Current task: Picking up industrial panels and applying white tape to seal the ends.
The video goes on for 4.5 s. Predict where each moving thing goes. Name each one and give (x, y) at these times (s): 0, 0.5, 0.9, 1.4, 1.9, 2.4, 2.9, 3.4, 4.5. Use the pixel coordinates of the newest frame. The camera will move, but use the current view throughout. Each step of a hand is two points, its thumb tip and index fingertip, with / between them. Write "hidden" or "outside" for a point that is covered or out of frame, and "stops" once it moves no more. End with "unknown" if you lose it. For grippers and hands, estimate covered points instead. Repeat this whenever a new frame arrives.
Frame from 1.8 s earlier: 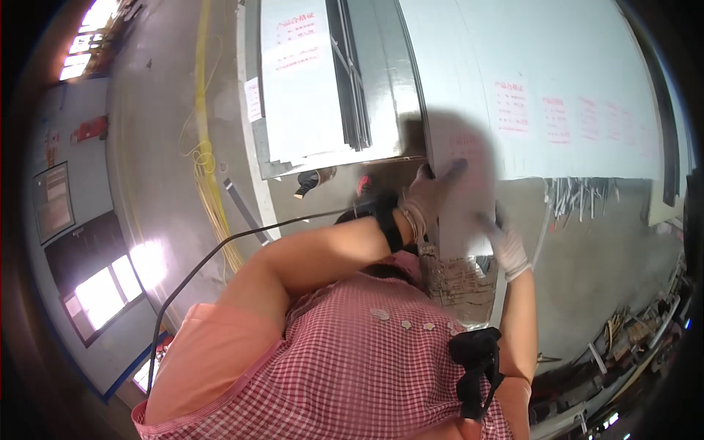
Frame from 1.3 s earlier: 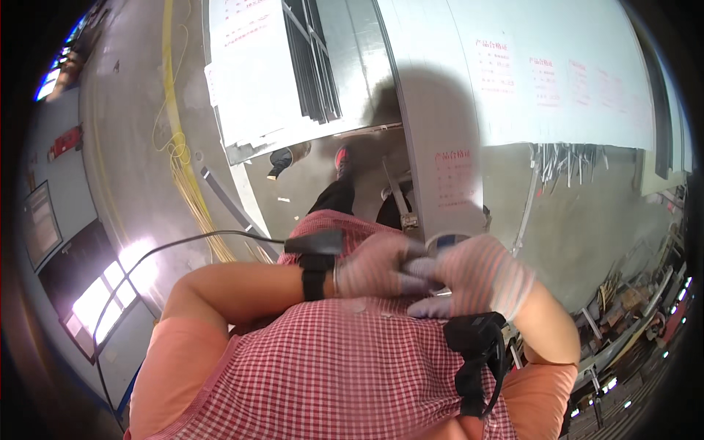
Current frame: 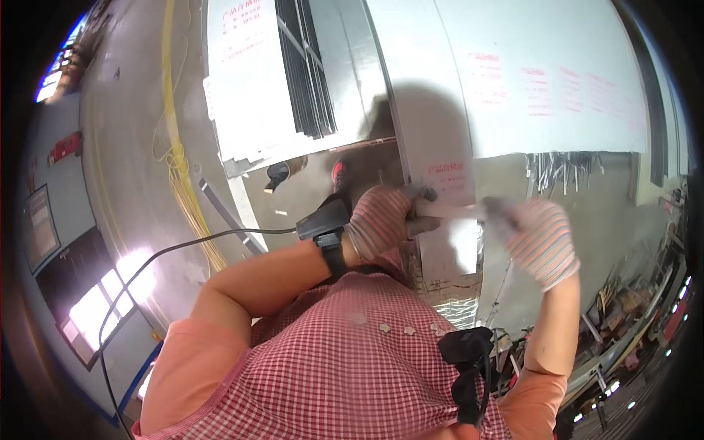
bundle of long white panels: (429, 110) (433, 123) (439, 147) (439, 147) (439, 147) (439, 147) (450, 211) (450, 234) (450, 234)
roll of white tape: (497, 217) (487, 220) (438, 248) (432, 223) (427, 202) (490, 181) (497, 261) (499, 185) (504, 182)
left hand: (432, 225)/(427, 198) (423, 199)/(408, 171) (423, 281)/(424, 260) (415, 192)/(428, 182) (418, 214)/(414, 191) (434, 207)/(425, 183) (428, 263)/(419, 226) (397, 178)/(405, 171) (432, 198)/(419, 159)
right hand: (472, 211)/(466, 201) (472, 230)/(478, 206) (425, 283)/(416, 247) (466, 182)/(454, 179) (423, 215)/(469, 168) (483, 178)/(481, 175) (482, 267)/(484, 243) (485, 176)/(475, 171) (484, 184)/(483, 183)

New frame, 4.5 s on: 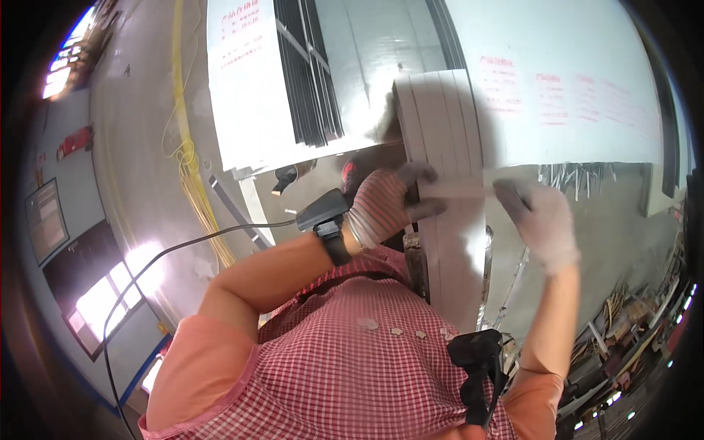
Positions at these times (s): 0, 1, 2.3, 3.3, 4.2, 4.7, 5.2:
bundle of long white panels: (453, 247) (362, 340) (360, 381) (367, 32) stops
bundle of long white panels: (492, 55) (492, 55) (492, 55) (492, 55) (463, 4) (493, 101) (521, 117)
roll of white tape: (513, 196) (389, 378) hidden (505, 255) (488, 182) (523, 214) (506, 268)
left hand: (437, 211)/(425, 170) (358, 282)/(368, 291) (327, 382)/(352, 379) (382, 207)/(398, 200) (468, 108)/(444, 91) (482, 171)/(479, 157) (480, 296)/(476, 275)
right hand: (492, 198)/(491, 196) (369, 376)/(378, 362) (368, 408)/(390, 390) (507, 234)/(508, 227) (514, 173)/(500, 161) (516, 208)/(510, 187) (481, 320)/(471, 276)

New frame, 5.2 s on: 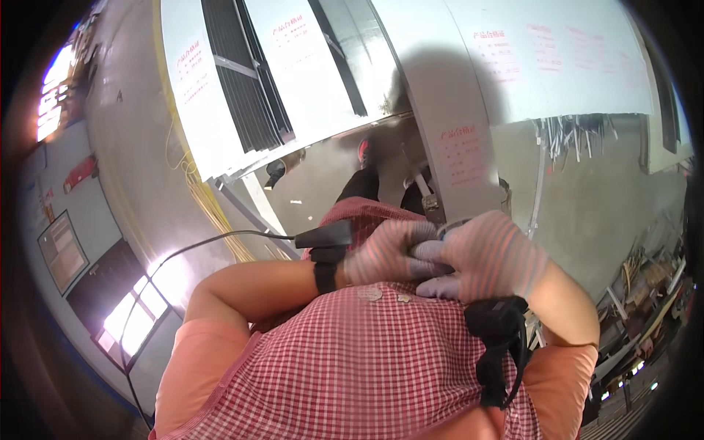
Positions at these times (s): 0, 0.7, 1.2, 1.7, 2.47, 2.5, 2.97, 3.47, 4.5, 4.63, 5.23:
bundle of long white panels: (440, 82) (440, 82) (440, 82) (440, 82) (432, 81) (430, 80) (449, 127) (449, 127) (449, 127) (453, 138) (464, 188)
roll of white tape: (460, 234) (483, 206) (436, 187) (401, 176) (512, 160) (503, 166) (468, 212) (484, 189) (507, 154) (511, 159) (458, 209)
left hand: (437, 264)/(433, 243) (481, 235)/(463, 231) (431, 167)/(436, 154) (394, 172)/(399, 163) (434, 150)/(419, 134) (432, 143)/(416, 128) (440, 241)/(436, 228) (438, 175)/(443, 153) (451, 188)/(439, 165) (440, 162)/(430, 140) (437, 243)/(436, 227)
right hand: (434, 288)/(419, 245) (467, 275)/(460, 187) (474, 164)/(464, 149) (431, 199)/(473, 147) (507, 155)/(500, 142) (500, 163)/(497, 145) (450, 243)/(441, 214) (472, 156)/(463, 146) (501, 160)/(499, 156) (505, 154)/(501, 146) (457, 241)/(447, 214)

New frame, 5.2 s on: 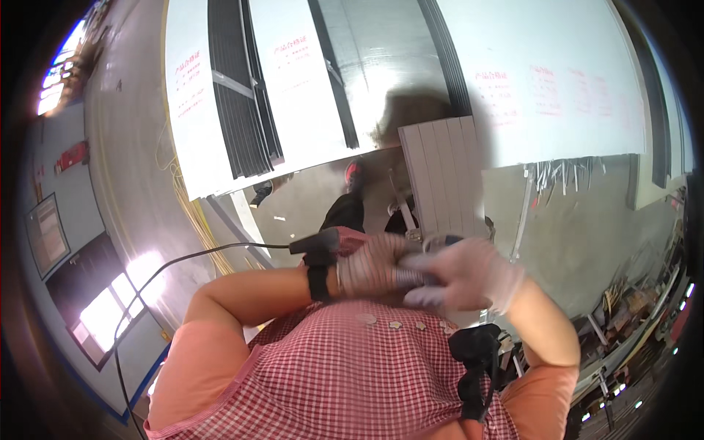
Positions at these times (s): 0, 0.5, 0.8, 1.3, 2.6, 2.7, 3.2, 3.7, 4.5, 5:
bundle of long white panels: (451, 225) (451, 225) (451, 225) (451, 225) (368, 289) (365, 288) (369, 300) (361, 397) outside outside
bundle of long white panels: (486, 60) (486, 60) (486, 60) (486, 60) (486, 60) (486, 60) (486, 60) (486, 60) (486, 60) outside
roll of white tape: (445, 247) (406, 207) (389, 191) (435, 209) hidden hidden hidden hidden (405, 186) (499, 214)
left hand: (423, 279)/(422, 262) (420, 202)/(428, 195) (393, 197)/(398, 192) (431, 215)/(421, 187) (379, 293)/(384, 306) (380, 301)/(385, 312) (380, 314)/(389, 313) (346, 393)/(375, 372) (344, 288)/(367, 285) (463, 111)/(446, 106)
right hand: (443, 281)/(435, 253) (478, 190)/(465, 187) (434, 219)/(470, 173) (429, 233)/(433, 209) (392, 292)/(384, 298) (392, 300)/(385, 305) (388, 316)/(389, 306) (383, 408)/(391, 386) (404, 191)/(404, 165) (491, 215)/(491, 208)

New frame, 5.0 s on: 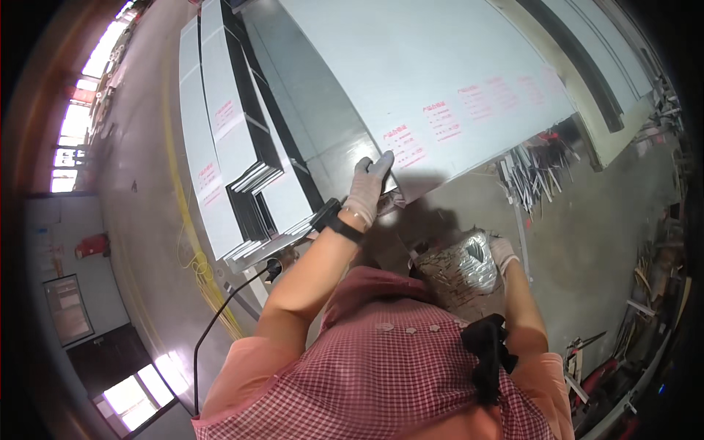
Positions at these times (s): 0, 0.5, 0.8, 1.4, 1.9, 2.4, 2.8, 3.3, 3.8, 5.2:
bundle of long white panels: (357, 77) (394, 80) (400, 123) (410, 142) (408, 137) (408, 137) (408, 137) (419, 151) (453, 215) (453, 215)
roll of white tape: (492, 242) (443, 198) (455, 223) (492, 221) (499, 183) (404, 225) (440, 221) (488, 192) (476, 218) (483, 198)
left hand: (399, 161)/(394, 162) (403, 127)/(398, 139) (412, 166)/(408, 157) (447, 214)/(417, 217) (404, 243)/(404, 239) (410, 235)/(415, 225) (441, 229)/(436, 216) (422, 192)/(404, 179) (444, 264)/(435, 261) (440, 228)/(430, 212)
right hand: (484, 245)/(483, 240) (453, 177)/(445, 170) (444, 214)/(454, 194) (481, 230)/(484, 215) (493, 188)/(489, 181) (436, 235)/(446, 184) (433, 228)/(431, 193) (485, 190)/(477, 188) (461, 253)/(452, 232) (474, 206)/(473, 211)

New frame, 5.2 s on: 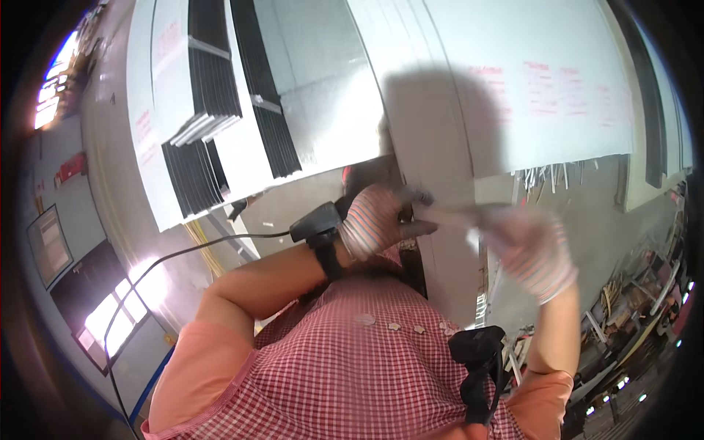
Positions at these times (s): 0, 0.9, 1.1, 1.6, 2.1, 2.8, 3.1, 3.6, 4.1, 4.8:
bundle of long white panels: (435, 165) (435, 165) (435, 165) (435, 165) (435, 165) (411, 289) (373, 312) (375, 294) (380, 306) (383, 309)
roll of white tape: (495, 223) (449, 253) (525, 210) (481, 217) (433, 226) (466, 322) hidden hidden hidden hidden
left hand: (429, 232)/(422, 204) (422, 284)/(413, 268) (375, 241)/(378, 244) (407, 209)/(418, 195) (436, 234)/(439, 195) (368, 239)/(394, 212) (353, 244)/(367, 247) (383, 305)/(389, 315) (379, 318)/(389, 319) (336, 260)/(362, 238)
right hand: (480, 232)/(476, 231) (430, 297)/(415, 268) (512, 223)/(501, 203) (454, 226)/(480, 189) (433, 241)/(443, 207) (459, 320)/(458, 301) (400, 386)/(406, 362) (392, 306)/(386, 310) (393, 338)/(403, 319) (401, 380)/(409, 355)

